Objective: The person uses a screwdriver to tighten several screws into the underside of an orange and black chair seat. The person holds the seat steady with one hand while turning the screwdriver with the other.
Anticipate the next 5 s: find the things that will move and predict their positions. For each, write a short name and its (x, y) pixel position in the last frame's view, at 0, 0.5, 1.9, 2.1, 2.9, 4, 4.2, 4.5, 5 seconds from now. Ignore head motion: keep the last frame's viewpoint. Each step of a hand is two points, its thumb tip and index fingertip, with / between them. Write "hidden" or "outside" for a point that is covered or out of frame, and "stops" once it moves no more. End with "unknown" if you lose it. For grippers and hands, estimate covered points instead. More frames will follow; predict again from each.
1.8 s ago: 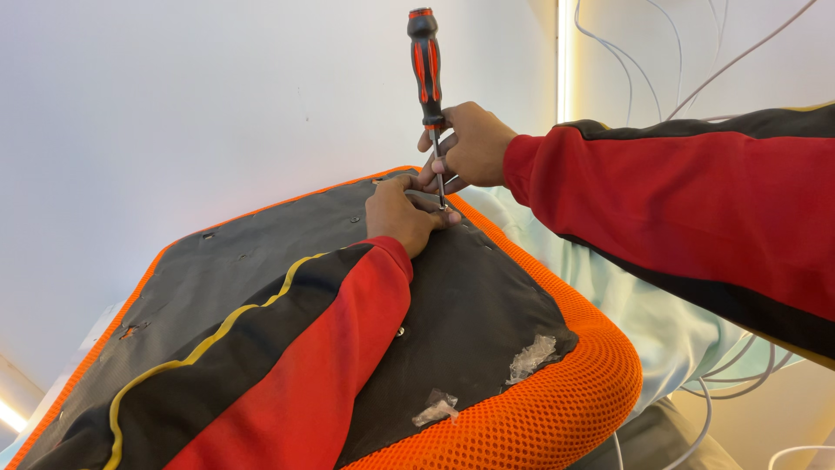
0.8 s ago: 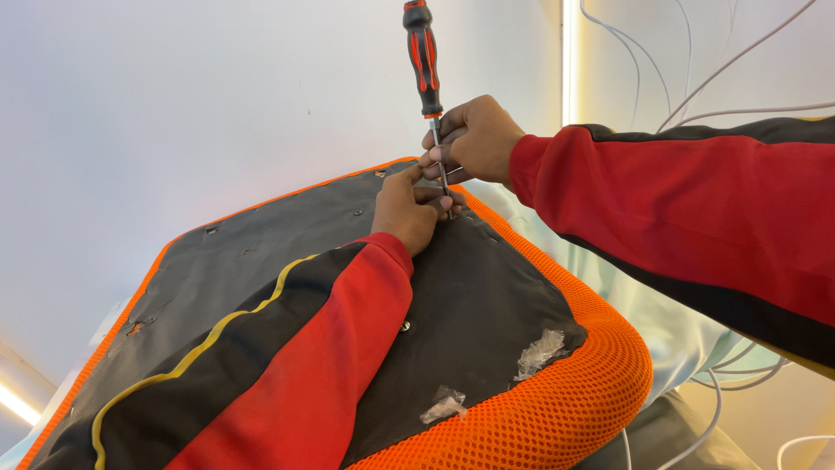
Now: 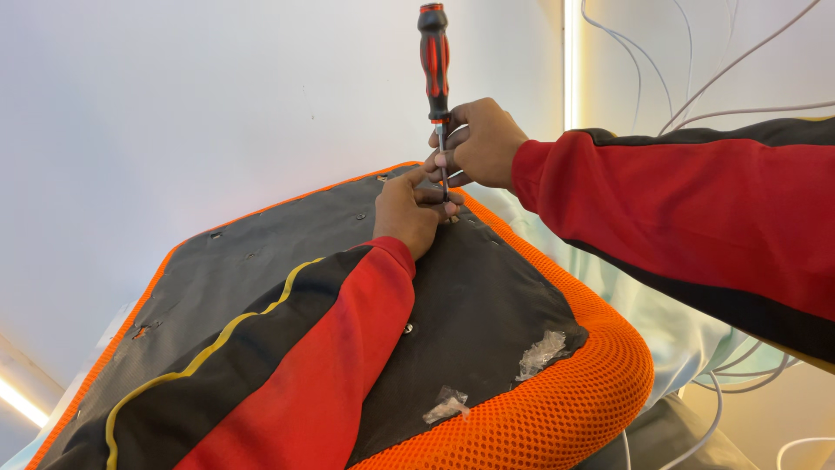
black and orange screwdriver: (437, 98) (437, 99) (426, 98) (428, 99) (429, 104) (414, 104) (398, 115) (430, 103) (432, 104)
left hand: (450, 207)/(441, 168) (455, 210)/(433, 171) (460, 207)/(439, 174) (456, 207)/(432, 166) (462, 213)/(438, 175) (442, 205)/(408, 151) (446, 202)/(428, 153) (461, 209)/(375, 149) (454, 209)/(434, 165)
right hand: (439, 152)/(435, 143) (437, 156)/(431, 147) (431, 166)/(432, 148) (436, 151)/(426, 146) (427, 163)/(442, 143) (417, 163)/(420, 149) (413, 165)/(415, 157) (424, 156)/(432, 151) (429, 163)/(430, 141)

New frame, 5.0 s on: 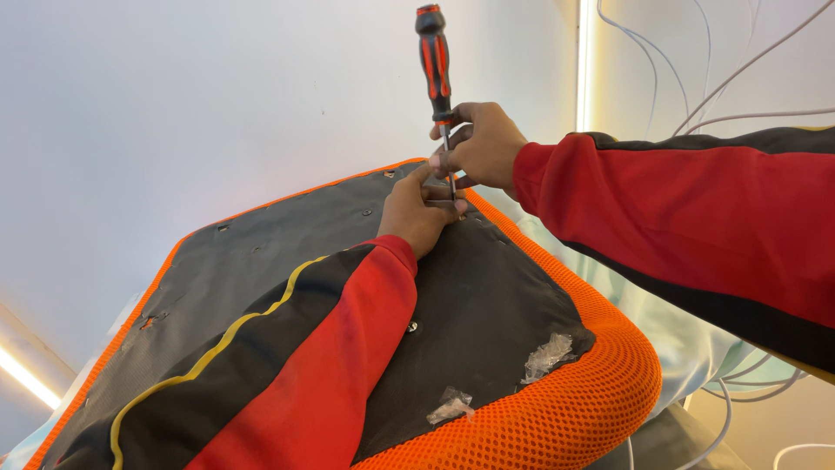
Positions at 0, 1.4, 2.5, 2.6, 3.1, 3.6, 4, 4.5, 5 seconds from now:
black and orange screwdriver: (441, 101) (429, 102) (459, 96) (450, 93) (447, 97) (438, 97) (420, 103) (424, 100) (442, 100)
left hand: (462, 207)/(442, 163) (463, 206)/(439, 165) (456, 206)/(443, 180) (453, 205)/(444, 179) (461, 204)/(439, 168) (460, 208)/(441, 168) (450, 204)/(446, 171) (452, 202)/(440, 168) (455, 207)/(432, 171)

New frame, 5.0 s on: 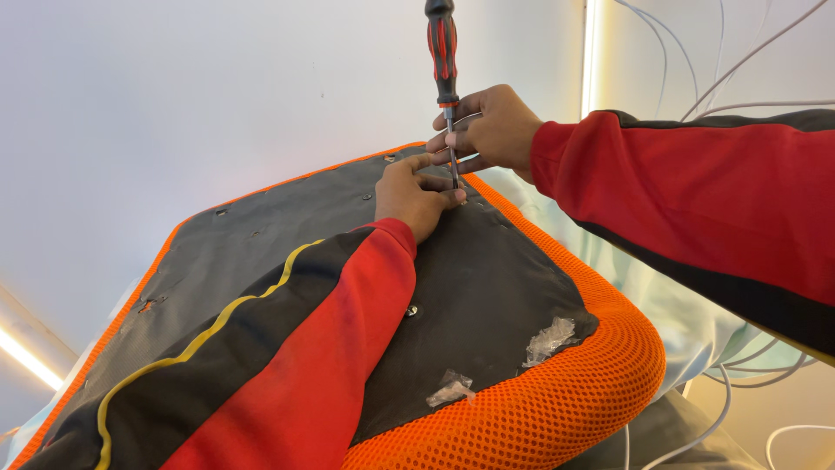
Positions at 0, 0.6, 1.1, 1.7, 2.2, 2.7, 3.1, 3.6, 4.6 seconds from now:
black and orange screwdriver: (446, 86) (449, 85) (447, 84) (440, 85) (419, 93) (440, 88) (445, 91) (443, 88) (459, 87)
right hand: (448, 136)/(438, 125) (446, 142)/(455, 134) (447, 141)/(440, 129) (440, 142)/(446, 133) (441, 148)/(436, 138) (448, 140)/(439, 128) (441, 144)/(428, 132) (445, 152)/(455, 136) (450, 145)/(443, 133)

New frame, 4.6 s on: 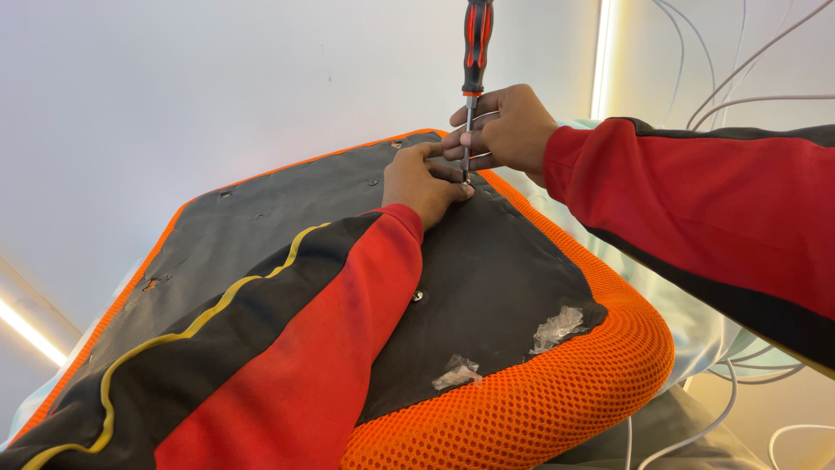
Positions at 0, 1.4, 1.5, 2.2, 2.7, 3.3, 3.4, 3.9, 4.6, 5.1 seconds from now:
black and orange screwdriver: (474, 76) (451, 79) (453, 79) (460, 80) (457, 79) (440, 89) (446, 86) (456, 80) (439, 86) (467, 79)
left hand: (468, 191)/(451, 151) (470, 196)/(449, 141) (469, 196)/(446, 139) (457, 193)/(443, 141) (463, 192)/(443, 146) (468, 189)/(464, 164) (468, 189)/(464, 165) (461, 188)/(452, 151) (470, 185)/(457, 152) (461, 190)/(443, 141)
right hand: (462, 135)/(455, 123) (448, 139)/(448, 128) (446, 130)/(444, 130) (454, 141)/(457, 126) (463, 138)/(450, 121) (453, 146)/(460, 145) (449, 147)/(461, 144) (460, 128)/(458, 119) (445, 137)/(444, 124) (452, 137)/(462, 122)

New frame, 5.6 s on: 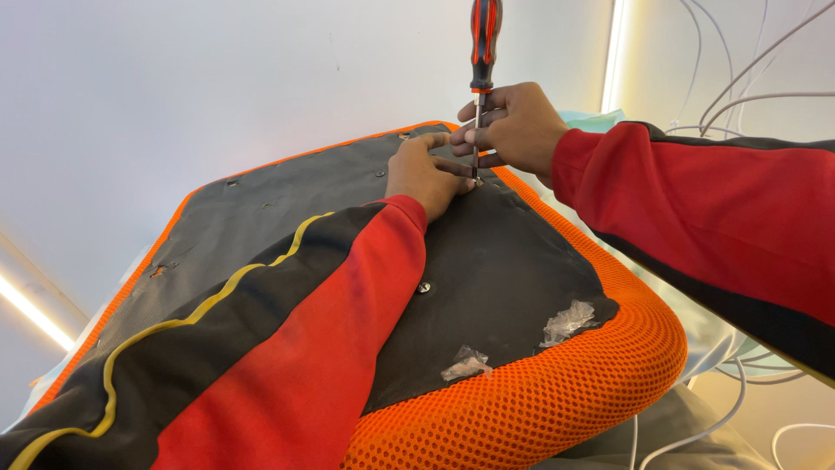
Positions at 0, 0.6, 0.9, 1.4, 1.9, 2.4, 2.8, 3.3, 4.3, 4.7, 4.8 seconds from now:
black and orange screwdriver: (481, 73) (484, 74) (484, 74) (472, 72) (475, 76) (460, 79) (478, 77) (487, 76) (463, 79) stops
left hand: (466, 185)/(450, 138) (468, 184)/(450, 138) (467, 185)/(451, 139) (469, 185)/(462, 147) (467, 185)/(462, 151) (468, 185)/(460, 151) (467, 185)/(456, 144) stops
right hand: (467, 130)/(463, 117) (471, 135)/(483, 127) (472, 133)/(472, 124) (468, 130)/(473, 116) (467, 128)/(461, 123) (455, 134)/(462, 124) (468, 128)/(469, 111) (472, 129)/(475, 120) (459, 137)/(472, 117) (457, 135)/(460, 127) (460, 137)/(470, 132)

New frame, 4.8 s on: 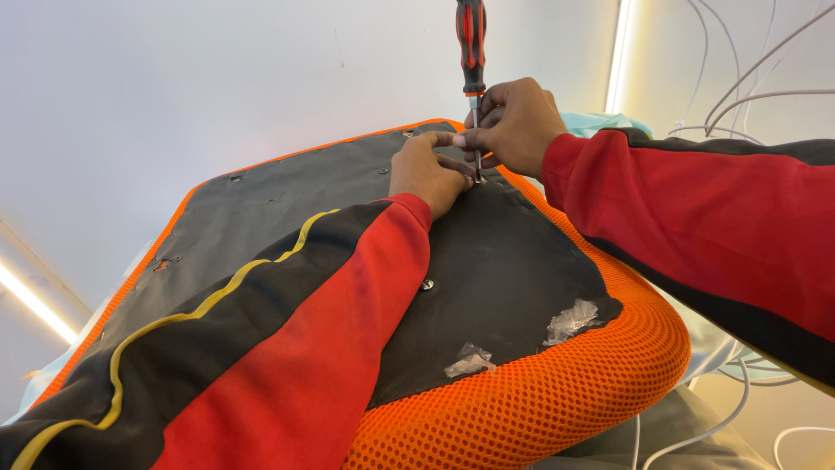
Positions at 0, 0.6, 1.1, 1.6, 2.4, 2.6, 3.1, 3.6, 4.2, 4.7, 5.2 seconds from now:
black and orange screwdriver: (472, 76) (472, 76) (487, 73) (474, 77) (463, 84) (471, 81) (469, 81) (473, 79) (474, 81) (470, 94) (433, 115)
left hand: (463, 179)/(455, 139) (462, 177)/(458, 141) (461, 175)/(451, 135) (464, 179)/(456, 139) (470, 182)/(464, 148) (481, 181)/(464, 150) (469, 180)/(456, 144) (466, 180)/(454, 141) (450, 179)/(438, 135) (422, 237)/(438, 182) (426, 244)/(430, 211)
right hand: (464, 136)/(475, 131) (465, 131)/(460, 123) (471, 136)/(477, 133) (466, 143)/(481, 130) (469, 138)/(472, 126) (468, 136)/(482, 125) (471, 133)/(467, 121) (471, 126)/(460, 122) (465, 138)/(475, 131) (450, 145)/(455, 148) (416, 168)/(424, 180)

